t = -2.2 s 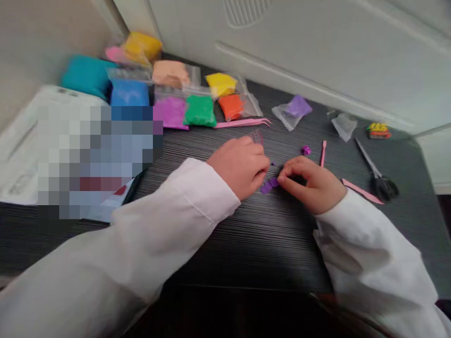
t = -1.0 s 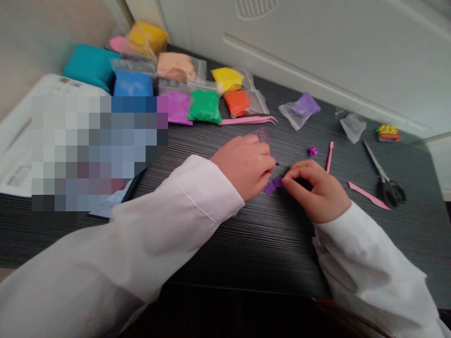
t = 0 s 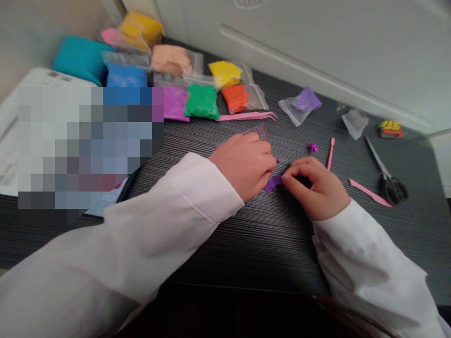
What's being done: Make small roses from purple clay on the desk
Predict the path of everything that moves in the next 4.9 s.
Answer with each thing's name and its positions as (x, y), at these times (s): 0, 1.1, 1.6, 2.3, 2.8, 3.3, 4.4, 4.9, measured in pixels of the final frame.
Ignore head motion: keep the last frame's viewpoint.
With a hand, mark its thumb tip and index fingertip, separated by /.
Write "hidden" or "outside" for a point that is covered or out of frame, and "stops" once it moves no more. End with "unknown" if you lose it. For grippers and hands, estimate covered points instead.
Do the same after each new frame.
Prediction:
strip of purple clay petals: (273, 183) (274, 186) (278, 179) (285, 175) (290, 179) stops
left hand: (271, 172)/(266, 174) (272, 183)/(273, 186) (266, 160)/(269, 161) (273, 169)/(276, 166) (278, 166)/(275, 155) (294, 165)/(292, 152) (297, 165)/(292, 157) (297, 167)/(290, 159)
right hand: (285, 177)/(284, 181) (295, 184)/(277, 182) (297, 181)/(282, 181) (288, 178)/(289, 172) (296, 182)/(294, 175) (298, 166)/(295, 159) (315, 153)/(320, 143) (313, 152)/(318, 141)

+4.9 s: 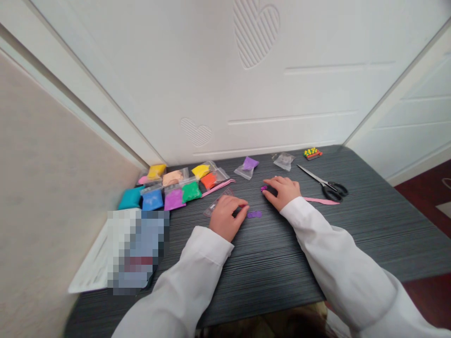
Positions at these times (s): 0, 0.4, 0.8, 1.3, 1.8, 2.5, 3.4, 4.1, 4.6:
left hand: (250, 207)/(247, 203) (249, 208)/(247, 205) (249, 208)/(248, 207) (246, 208)/(246, 209) (245, 206)/(244, 204) (244, 206)/(242, 190) (251, 214)/(253, 207) (252, 214)/(251, 210) (253, 212)/(250, 210)
right hand: (265, 190)/(267, 182) (265, 189)/(265, 182) (270, 191)/(268, 186) (271, 186)/(270, 181) (269, 186)/(271, 180) (255, 203)/(255, 197) (268, 188)/(268, 182) (281, 174)/(282, 171) (279, 176)/(280, 174)

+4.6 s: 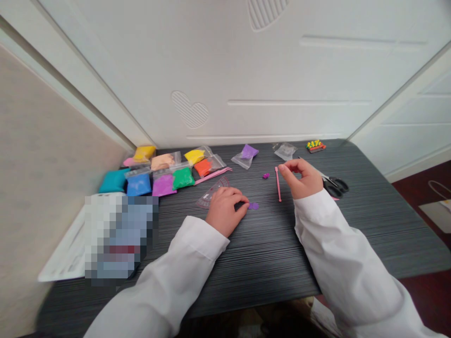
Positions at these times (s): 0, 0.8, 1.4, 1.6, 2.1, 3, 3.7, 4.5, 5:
clear pink protractor: (213, 192) (213, 192) (213, 192) (213, 192) (213, 192) (217, 189) (220, 188) (225, 189) (228, 190)
left hand: (249, 204)/(245, 202) (248, 203)/(244, 203) (247, 212)/(252, 211) (250, 213)/(253, 210) (249, 212)/(249, 210) (224, 191)/(220, 188) (228, 193)/(224, 186) (220, 186)/(220, 180) (220, 180)/(223, 178)
right hand: (281, 167)/(281, 166) (279, 168)/(280, 167) (275, 172)/(276, 169) (274, 173)/(274, 169) (272, 175)/(272, 170) (253, 197)/(253, 190) (256, 197)/(256, 189) unknown

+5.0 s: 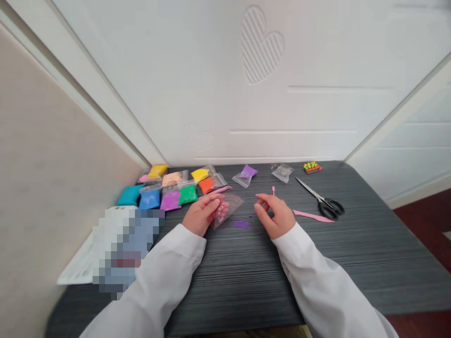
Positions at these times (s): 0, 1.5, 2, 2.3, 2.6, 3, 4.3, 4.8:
strip of purple clay petals: (240, 224) hidden (244, 227) (237, 226) (220, 227) hidden hidden (221, 222)
clear pink protractor: (227, 207) (255, 198) (256, 197) (255, 198) (257, 201) (266, 190) (256, 215) (249, 222)
right hand: (256, 207)/(256, 198) (271, 191)/(268, 187) (272, 190)/(269, 187) (272, 192)/(269, 188) (272, 194)/(269, 191) (284, 188)/(281, 184) (263, 199)/(262, 197) (256, 204)/(255, 202)

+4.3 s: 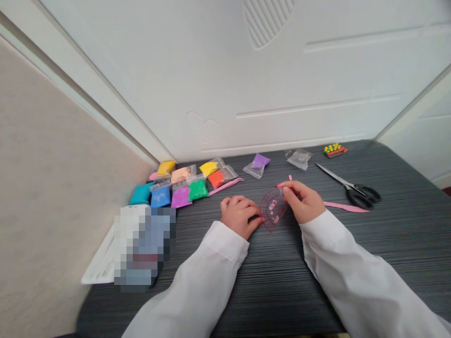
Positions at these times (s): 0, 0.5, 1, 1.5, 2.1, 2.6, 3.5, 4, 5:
clear pink protractor: (273, 207) (267, 215) (257, 215) (263, 221) (264, 222) (266, 221) (262, 219) (265, 212) (262, 210)
left hand: (265, 219)/(259, 215) (253, 210)/(254, 197) (252, 211)/(249, 196) (250, 206)/(251, 201) (247, 221)/(257, 220) (251, 224)/(260, 223) (249, 224)/(258, 223) (254, 227)/(259, 222) (254, 226)/(259, 220)
right hand: (280, 189)/(279, 187) (272, 195)/(271, 192) (258, 240)/(257, 198) (263, 243)/(257, 207) (258, 232)/(259, 209) (266, 244)/(262, 210) (261, 237)/(258, 214) (265, 228)/(260, 223) (266, 225)/(259, 220)

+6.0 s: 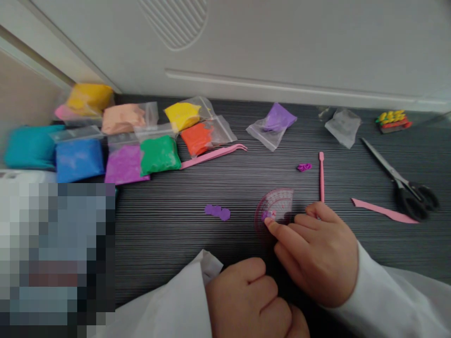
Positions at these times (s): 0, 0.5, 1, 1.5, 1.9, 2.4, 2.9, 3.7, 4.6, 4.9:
clear pink protractor: (274, 212) (273, 213) (272, 225) (273, 221) (272, 224) (273, 221) (273, 223) (277, 222) (274, 220) (278, 223)
left hand: (290, 299)/(285, 320) (293, 296)/(291, 305) (255, 270)/(262, 261) (247, 236)/(243, 224) (237, 225)/(247, 222) (245, 234)/(256, 230) (261, 233)/(272, 220) (281, 264)/(267, 239) (282, 267)/(251, 254) (283, 268)/(253, 256)
right hand: (277, 233)/(268, 225) (278, 235)/(269, 226) (263, 248)/(267, 196) (266, 219)/(267, 186) (268, 223)/(266, 191) (277, 222)/(275, 189) (282, 220)/(279, 191) (305, 189)/(302, 179) (297, 193)/(298, 185) (298, 193)/(296, 184)

